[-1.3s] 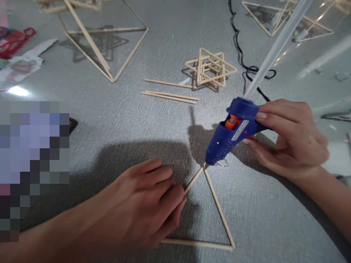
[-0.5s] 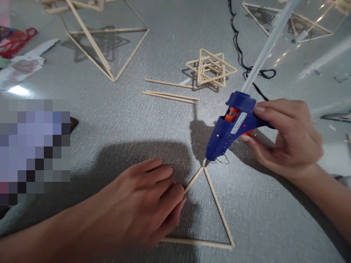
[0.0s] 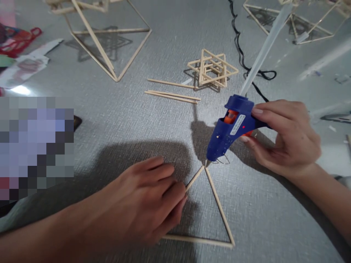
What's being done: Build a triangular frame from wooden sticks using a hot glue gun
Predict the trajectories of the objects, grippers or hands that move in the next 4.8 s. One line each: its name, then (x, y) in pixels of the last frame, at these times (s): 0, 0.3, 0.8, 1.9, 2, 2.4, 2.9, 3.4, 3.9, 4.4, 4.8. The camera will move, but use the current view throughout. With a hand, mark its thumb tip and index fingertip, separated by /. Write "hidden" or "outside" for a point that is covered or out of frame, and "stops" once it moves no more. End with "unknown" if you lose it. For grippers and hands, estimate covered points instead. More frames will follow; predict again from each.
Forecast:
blue hot glue gun: (233, 127) (235, 124) (235, 120) (229, 123) stops
left hand: (185, 194)/(170, 209) (183, 194)/(170, 210) (182, 192)/(169, 208) (181, 190)/(169, 207) (182, 191)/(169, 207) (184, 193)/(170, 209) (185, 194)/(167, 206) (183, 193)/(168, 202) (184, 194)/(169, 203) (184, 194)/(168, 206) (185, 194)/(170, 205)
right hand: (242, 134)/(251, 109) (243, 132)/(250, 109) (241, 129)/(243, 108) (230, 231)/(212, 202) (230, 230)/(212, 202) (229, 228)/(212, 201) (226, 223)/(213, 200) (228, 221)/(214, 199) (227, 220)/(214, 200) (228, 223)/(212, 199) (227, 224)/(211, 199)

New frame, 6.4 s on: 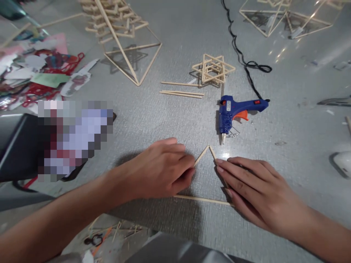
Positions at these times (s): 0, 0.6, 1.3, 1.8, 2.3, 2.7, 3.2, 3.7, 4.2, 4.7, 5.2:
right hand: (229, 188)/(216, 171) (229, 187)/(216, 170) (230, 187)/(216, 170) (230, 187)/(217, 169) (232, 188)/(217, 170) (233, 187)/(217, 169) (232, 188)/(216, 170) (231, 189)/(217, 171) (230, 187)/(217, 171) (226, 196)/(217, 170) (227, 194)/(217, 170)

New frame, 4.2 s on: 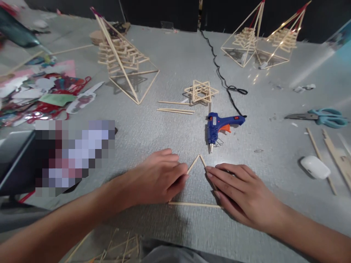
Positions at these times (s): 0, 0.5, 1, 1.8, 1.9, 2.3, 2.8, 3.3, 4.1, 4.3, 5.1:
right hand: (218, 191)/(206, 177) (215, 199)/(207, 177) stops

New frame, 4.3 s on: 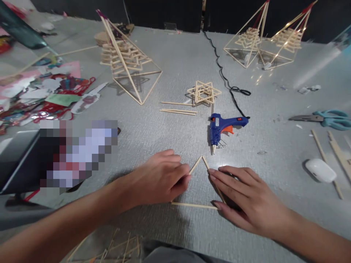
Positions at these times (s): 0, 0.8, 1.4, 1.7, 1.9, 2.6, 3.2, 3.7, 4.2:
blue hot glue gun: (217, 126) (217, 126) (217, 126) (217, 126) (217, 126) (217, 124) (272, 21) outside (126, 110)
left hand: (188, 173)/(179, 182) (188, 173)/(179, 182) (188, 174)/(179, 183) (188, 174)/(179, 183) (185, 171)/(174, 182) (171, 144)/(158, 156) (173, 118)/(171, 117) unknown
right hand: (219, 199)/(210, 179) (219, 200)/(210, 179) (219, 200)/(208, 178) (218, 202)/(210, 178) (223, 197)/(212, 178) (241, 125)/(230, 111) (272, 56)/(272, 58) (154, 45)/(181, 50) (230, 141)/(223, 125)

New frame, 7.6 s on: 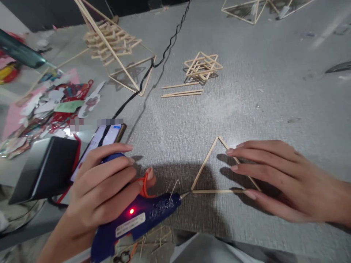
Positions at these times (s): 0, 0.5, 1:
blue hot glue gun: (132, 218) (134, 211) (136, 205)

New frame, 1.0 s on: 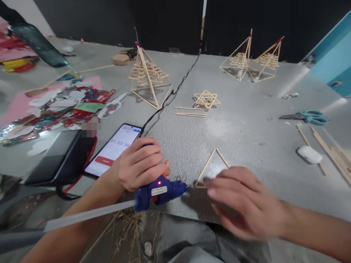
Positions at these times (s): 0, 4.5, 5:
blue hot glue gun: (158, 188) hidden (157, 201)
right hand: (223, 218)/(212, 209) (201, 189)/(196, 184) (201, 189)/(196, 184)

